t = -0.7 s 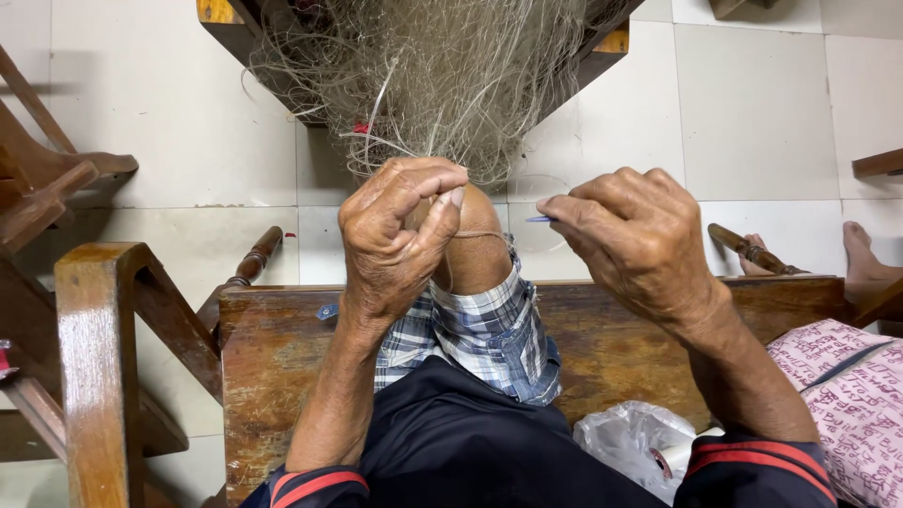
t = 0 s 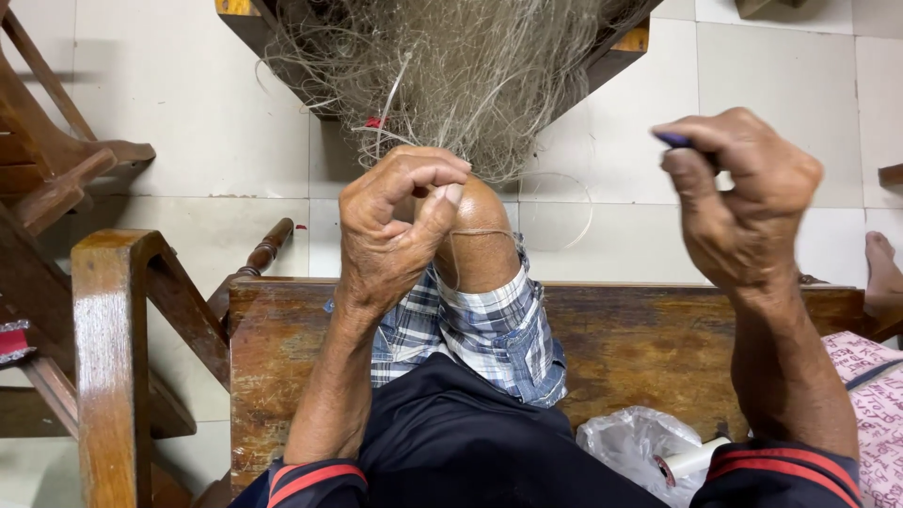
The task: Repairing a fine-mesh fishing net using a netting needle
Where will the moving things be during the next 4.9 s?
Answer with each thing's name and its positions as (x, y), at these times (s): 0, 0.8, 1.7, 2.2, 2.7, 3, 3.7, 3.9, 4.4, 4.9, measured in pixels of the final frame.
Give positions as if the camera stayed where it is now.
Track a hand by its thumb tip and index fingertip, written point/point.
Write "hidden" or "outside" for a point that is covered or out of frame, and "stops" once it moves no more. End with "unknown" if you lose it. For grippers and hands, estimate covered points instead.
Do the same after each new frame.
blue netting needle: (686, 141) (589, 198) (580, 189) (619, 177) (583, 225) (590, 226) (595, 235) (614, 248) (592, 246) (591, 227)
fine-mesh nylon fishing net: (444, 78) (445, 86) (460, 87) (459, 86) (467, 86) (469, 86) (464, 87) (459, 89) (459, 87) (448, 89)
left hand: (453, 184)/(457, 181) (437, 197)/(446, 191) (447, 196)/(453, 192) (474, 215)/(486, 197) (544, 242)/(552, 208) (550, 251)/(556, 210) (502, 237)/(554, 185) (497, 234)/(551, 182) (508, 207)/(499, 184) (488, 229)/(472, 200)
right hand: (668, 145)/(662, 137) (587, 210)/(573, 200) (563, 184)/(559, 172) (614, 182)/(604, 178) (517, 245)/(556, 192) (530, 223)/(560, 193) (552, 207)/(556, 216) (566, 224)/(571, 230) (543, 227)/(545, 232) (542, 212)/(545, 216)

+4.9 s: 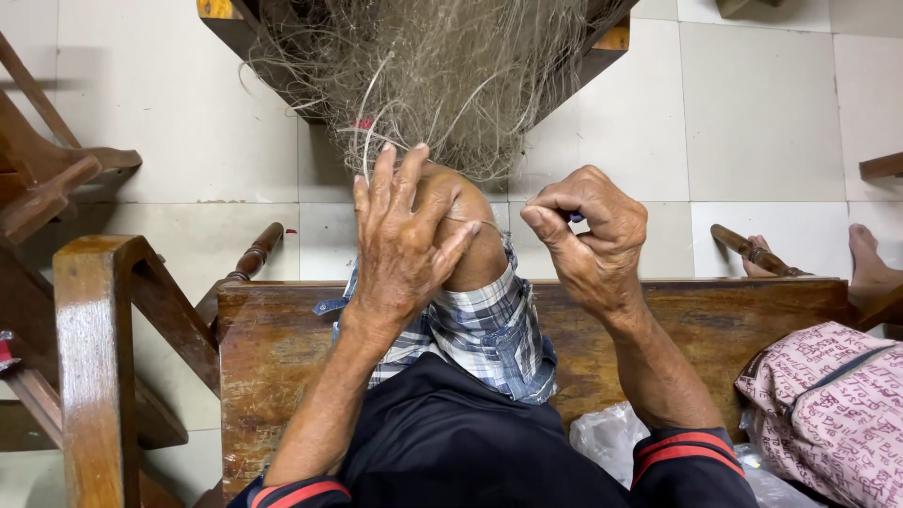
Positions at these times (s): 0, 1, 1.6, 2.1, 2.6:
blue netting needle: (574, 216) (561, 199) (558, 199) (569, 199) (560, 192)
left hand: (476, 223)/(459, 194) (477, 286)/(470, 280) (488, 220)/(474, 207) (510, 166)/(493, 136) (463, 168)/(426, 174)
right hand: (527, 202)/(529, 207) (522, 178)/(528, 184) (530, 175)/(536, 181) (550, 177)/(548, 184) (540, 171)/(542, 180)

